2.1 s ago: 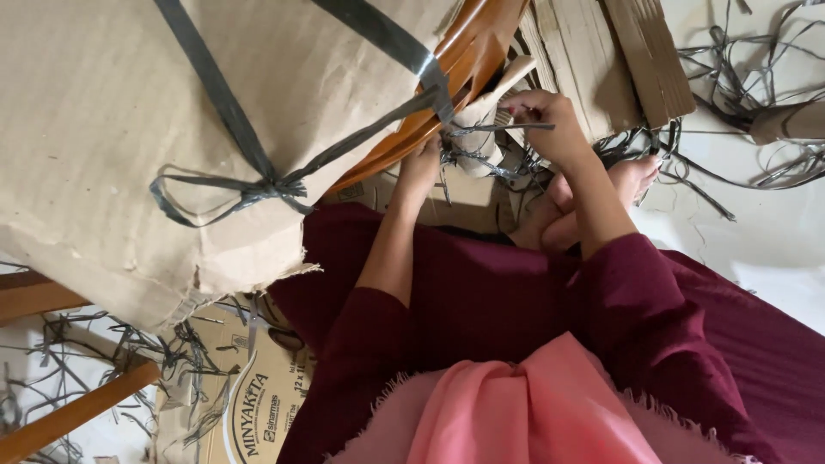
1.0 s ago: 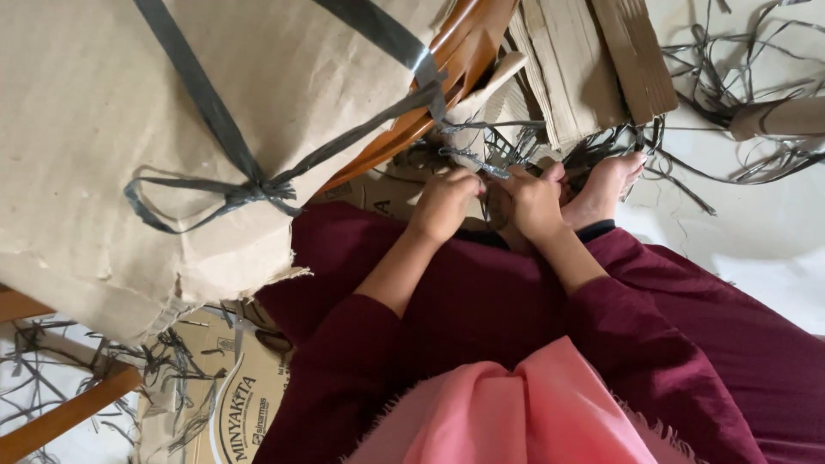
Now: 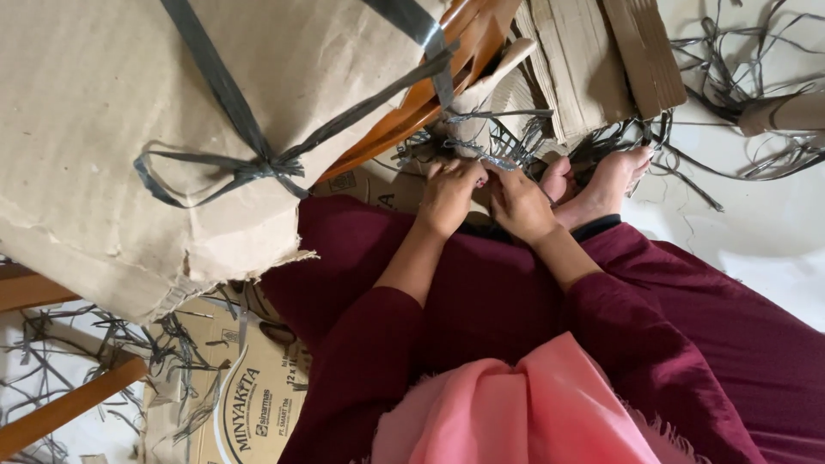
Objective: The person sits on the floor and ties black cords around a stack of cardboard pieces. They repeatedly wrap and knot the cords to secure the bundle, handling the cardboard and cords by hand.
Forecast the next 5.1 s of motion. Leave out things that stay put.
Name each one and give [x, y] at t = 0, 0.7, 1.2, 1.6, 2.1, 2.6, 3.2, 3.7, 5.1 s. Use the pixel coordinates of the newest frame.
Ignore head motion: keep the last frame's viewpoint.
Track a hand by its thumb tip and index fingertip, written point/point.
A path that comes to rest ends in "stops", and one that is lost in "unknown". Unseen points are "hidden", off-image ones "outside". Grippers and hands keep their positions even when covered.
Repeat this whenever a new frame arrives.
left hand: [476, 182]/[481, 182] [472, 169]/[468, 164] [473, 164]/[466, 159] [473, 178]/[472, 175] [454, 181]/[461, 178] [457, 189]/[461, 184] [467, 168]/[460, 166] [460, 167]/[463, 168] [451, 163]/[459, 170]
right hand: [485, 186]/[484, 165] [490, 182]/[477, 175] [486, 183]/[474, 176] [482, 184]/[473, 179] [492, 173]/[498, 168] [500, 172]/[489, 161] [479, 176]/[474, 162] [481, 181]/[485, 175] [503, 144]/[504, 142]

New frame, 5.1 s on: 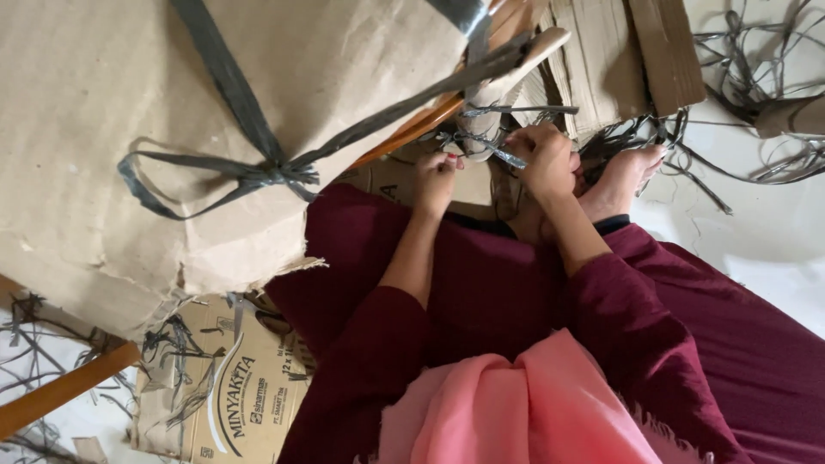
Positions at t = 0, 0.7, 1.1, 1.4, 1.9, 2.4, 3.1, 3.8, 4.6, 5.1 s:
left hand: [455, 157]/[463, 164] [478, 157]/[475, 158] [481, 153]/[483, 155] [488, 157]/[480, 152] [496, 157]/[487, 153] [480, 160]/[474, 153] [478, 163]/[471, 159] [470, 160]/[467, 155] [479, 158]/[474, 153] [481, 155]/[474, 151]
right hand: [510, 139]/[511, 137] [522, 165]/[517, 156] [521, 169]/[517, 161] [484, 191]/[484, 185] [510, 191]/[533, 187] [478, 165]/[481, 157] [479, 152]/[485, 150] [511, 152]/[509, 145] [504, 154]/[495, 146] [475, 169]/[478, 158]

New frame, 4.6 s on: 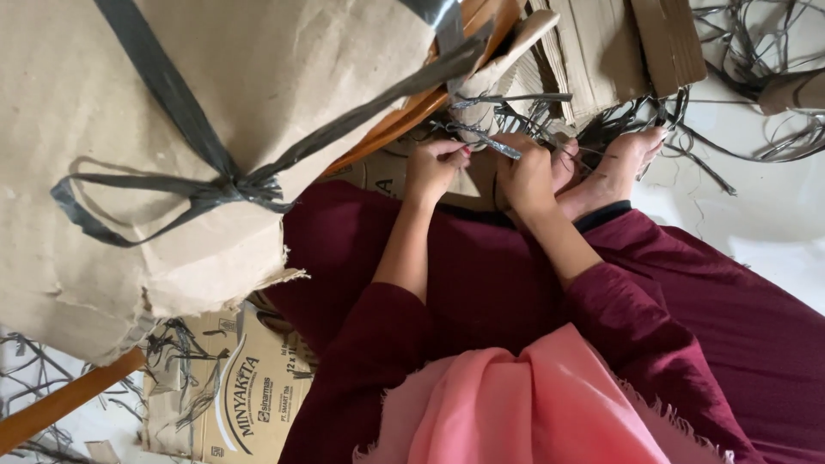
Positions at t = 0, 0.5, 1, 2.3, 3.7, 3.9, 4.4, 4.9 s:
left hand: [475, 151]/[470, 145] [477, 148]/[470, 143] [479, 151]/[475, 144] [473, 152]/[466, 146] [471, 159]/[471, 159] [473, 159]/[473, 163] [470, 158]/[474, 156] [476, 151]/[475, 149]
right hand: [500, 146]/[491, 138] [472, 163]/[474, 151] [478, 164]/[475, 157] [481, 160]/[483, 153] [479, 156]/[480, 151] stops

